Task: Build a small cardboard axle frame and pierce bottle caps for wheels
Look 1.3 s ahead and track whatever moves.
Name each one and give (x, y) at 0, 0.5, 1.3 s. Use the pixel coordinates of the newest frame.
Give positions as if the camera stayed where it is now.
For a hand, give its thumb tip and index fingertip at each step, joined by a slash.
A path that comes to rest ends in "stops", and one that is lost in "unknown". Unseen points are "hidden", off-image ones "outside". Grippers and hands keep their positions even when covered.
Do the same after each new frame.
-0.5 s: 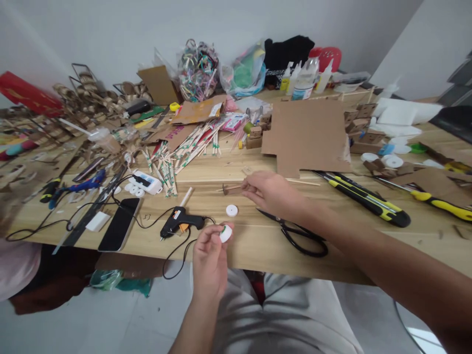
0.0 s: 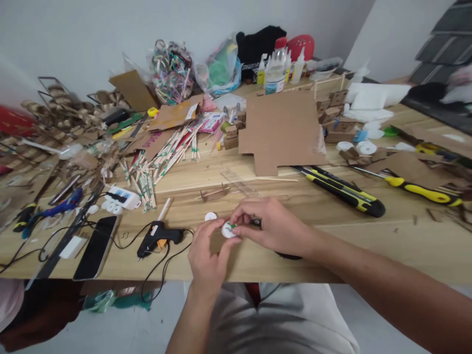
left hand: (234, 234)/(224, 222) (229, 240)/(222, 232) (233, 242)/(219, 230)
right hand: (228, 229)/(229, 229) (227, 237)/(232, 227) (218, 238)/(232, 226)

